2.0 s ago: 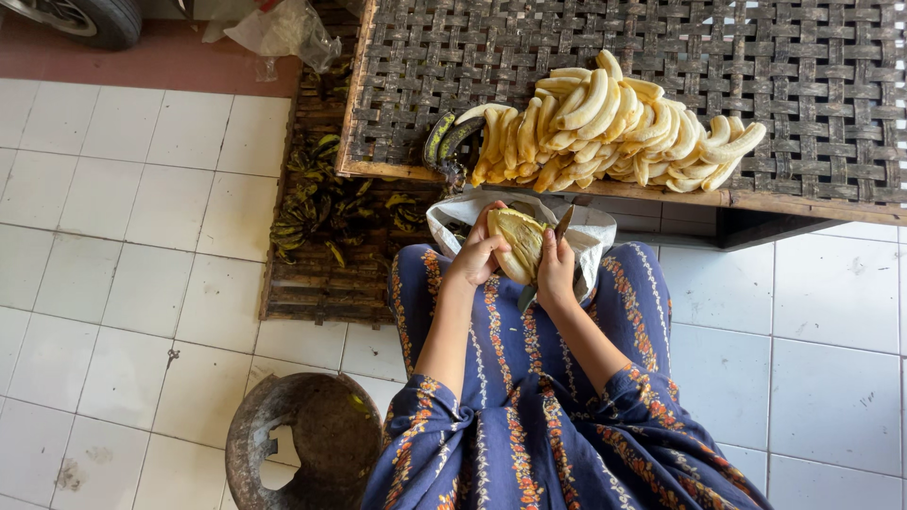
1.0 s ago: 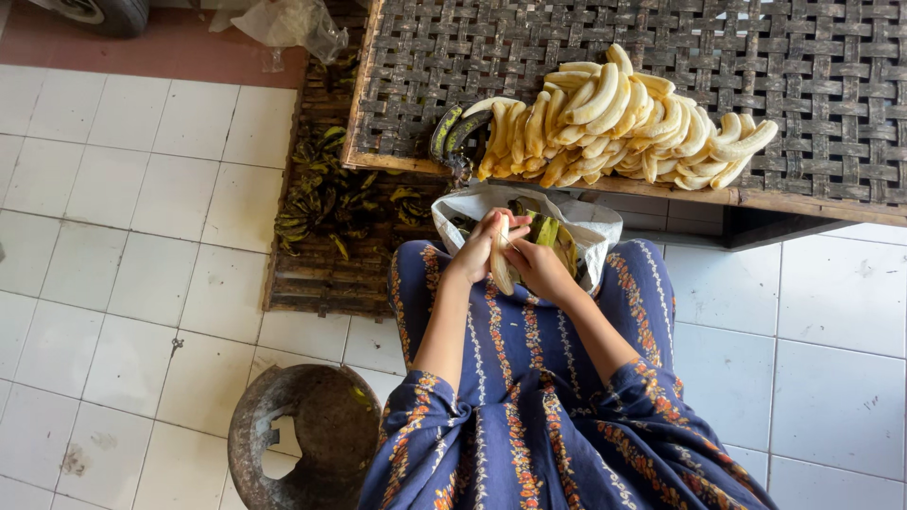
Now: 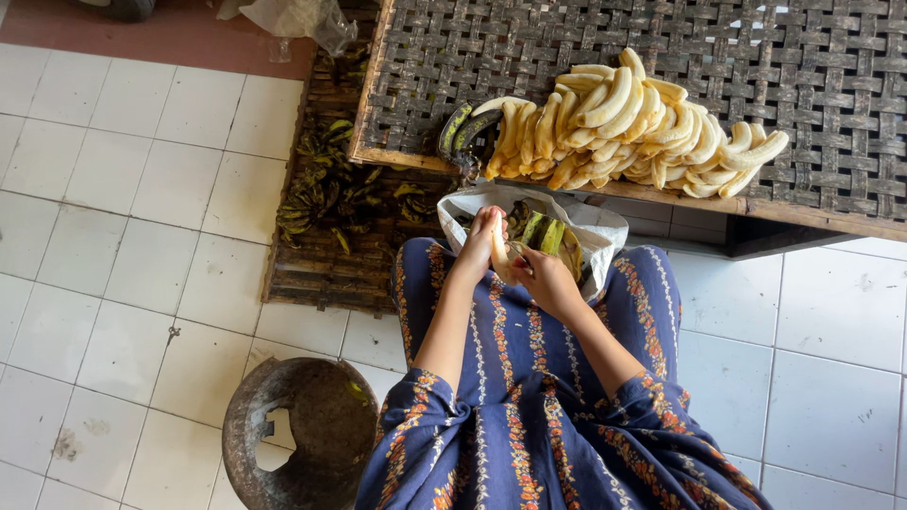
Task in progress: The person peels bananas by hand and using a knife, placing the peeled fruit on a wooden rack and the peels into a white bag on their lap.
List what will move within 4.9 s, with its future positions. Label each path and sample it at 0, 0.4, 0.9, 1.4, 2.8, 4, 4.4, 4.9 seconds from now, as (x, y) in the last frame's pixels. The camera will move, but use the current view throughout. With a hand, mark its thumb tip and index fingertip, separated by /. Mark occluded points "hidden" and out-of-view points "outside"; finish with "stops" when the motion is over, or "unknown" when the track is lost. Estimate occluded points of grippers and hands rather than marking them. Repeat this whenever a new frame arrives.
knife with teal handle: (561, 283) (558, 256) (533, 261) (505, 266) hidden hidden hidden (598, 221)
peeled banana: (500, 249) (506, 263) (488, 243) (483, 241) (508, 257) (732, 130) stops
left hand: (493, 210)/(503, 216) (509, 216)/(526, 231) (476, 205)/(491, 209) (460, 221)/(477, 218) (493, 224)/(505, 223) (526, 283)/(530, 215) (473, 162)/(448, 137) (458, 147)/(417, 135)
right hand: (513, 272)/(518, 267) (544, 251)/(540, 253) (545, 259)/(541, 250) (515, 277)/(504, 249) (515, 255)/(508, 226) (701, 168)/(719, 156) (676, 200)/(696, 173) (590, 225)/(593, 203)

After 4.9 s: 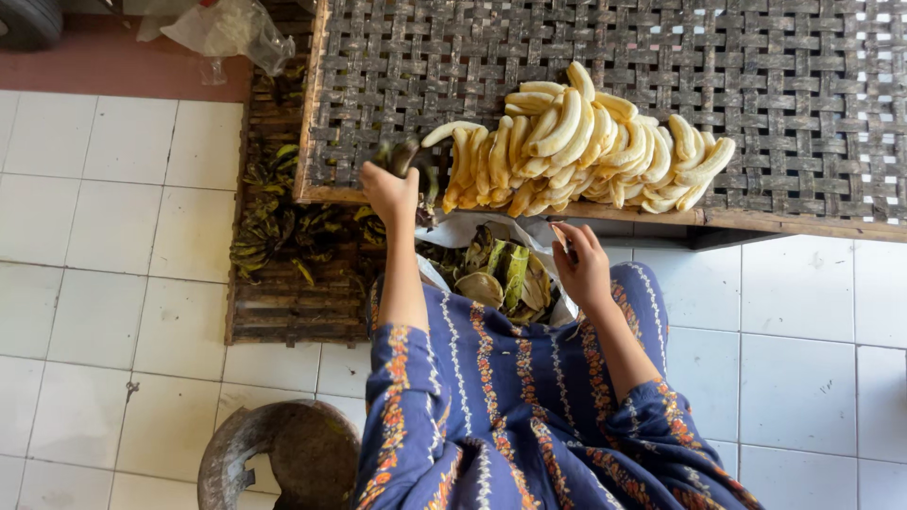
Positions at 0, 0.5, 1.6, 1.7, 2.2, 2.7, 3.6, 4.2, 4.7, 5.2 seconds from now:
knife with teal handle: (563, 242) hidden (529, 277) (534, 279) (518, 307) (559, 298) (654, 268) (636, 277) (526, 285) (529, 293)
bunch of dark green unpeeled bananas: (401, 160) (424, 264) (439, 273) (438, 268) (449, 277) (450, 297) (498, 292) (431, 255) (485, 278) (490, 284)
dark banana stalk: (425, 210) (484, 259) (498, 264) (500, 267) (507, 273) (529, 292) (680, 239) (646, 246) hidden hidden
left hand: (411, 167)/(364, 159) (435, 250)/(430, 237) (457, 258)/(439, 239) (458, 258)/(449, 235) (437, 274)/(457, 252) (442, 284)/(468, 269) (519, 317)/(512, 291) (439, 261)/(420, 239) (482, 267)/(478, 246) (484, 283)/(489, 257)
right hand: (555, 246)/(555, 223) (483, 288)/(491, 250) (501, 277)/(507, 282) (510, 271)/(514, 280) (538, 269)/(519, 270) (556, 292)/(540, 294) (716, 250)/(678, 227) (672, 252)/(647, 243) (517, 269)/(511, 238) (520, 281)/(504, 250)

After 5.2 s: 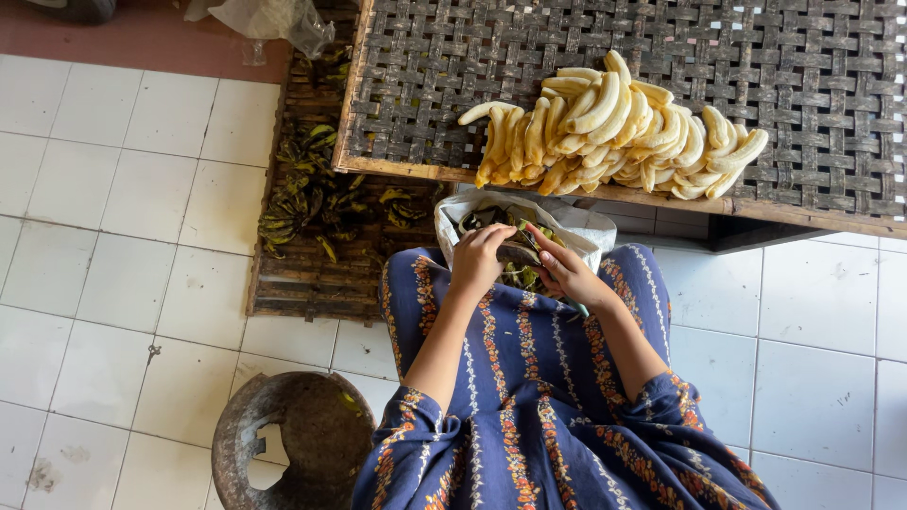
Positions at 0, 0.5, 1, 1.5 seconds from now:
knife with teal handle: (548, 266) (544, 255) (539, 247) (533, 245)

